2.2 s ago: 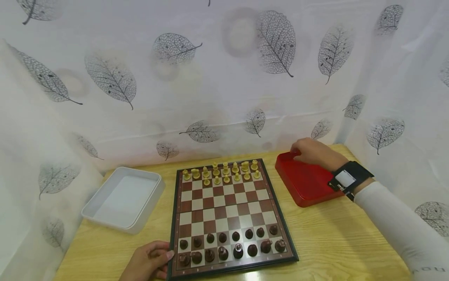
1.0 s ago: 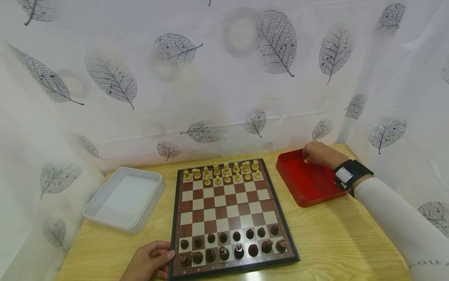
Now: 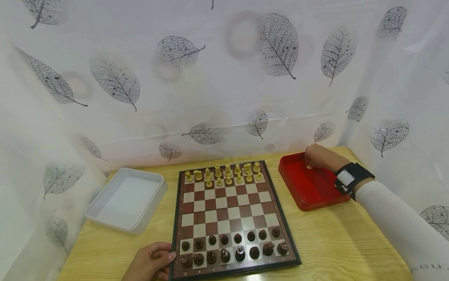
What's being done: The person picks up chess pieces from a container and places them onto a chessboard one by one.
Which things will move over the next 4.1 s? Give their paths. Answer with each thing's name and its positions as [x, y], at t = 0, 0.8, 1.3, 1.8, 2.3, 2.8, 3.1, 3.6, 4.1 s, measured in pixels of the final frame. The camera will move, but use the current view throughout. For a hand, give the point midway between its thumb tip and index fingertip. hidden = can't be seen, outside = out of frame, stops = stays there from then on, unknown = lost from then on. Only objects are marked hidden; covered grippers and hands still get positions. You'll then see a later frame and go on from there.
white chess pawn: [309, 165] [307, 159] [291, 159] [266, 162] [244, 169] [221, 175] [210, 178] [199, 180] [196, 184]
right hand: [309, 166] [304, 158] [288, 157] [263, 160] [239, 167] [219, 177] [208, 178] [196, 180] [194, 186]

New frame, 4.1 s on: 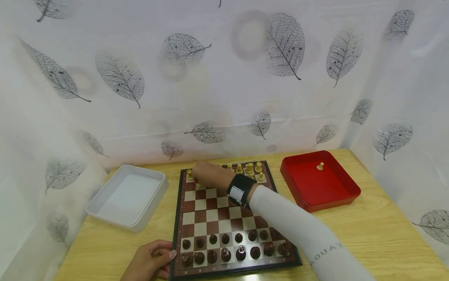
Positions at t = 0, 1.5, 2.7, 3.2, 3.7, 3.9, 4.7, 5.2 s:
right hand: [196, 185] [201, 172] [278, 161] [299, 161] [313, 162] [316, 163] [319, 167] [319, 164]

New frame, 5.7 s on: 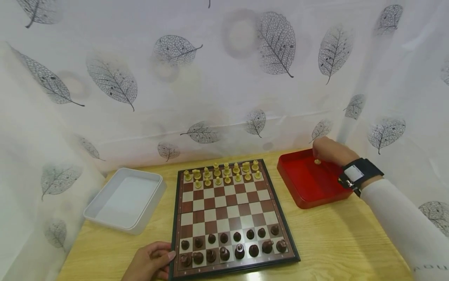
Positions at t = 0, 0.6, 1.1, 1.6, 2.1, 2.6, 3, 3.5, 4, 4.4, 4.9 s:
white chess pawn: [318, 161] [308, 158] [287, 160] [254, 167] [225, 174] [205, 178] [194, 180] [189, 183] [186, 186] [187, 186] hidden
right hand: [315, 158] [305, 155] [284, 157] [252, 165] [227, 177] [205, 179] [194, 182] [186, 184] stops

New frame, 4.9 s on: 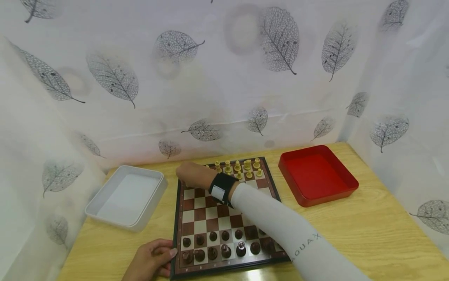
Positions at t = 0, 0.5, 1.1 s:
right hand: [185, 181] [184, 184] [196, 179]

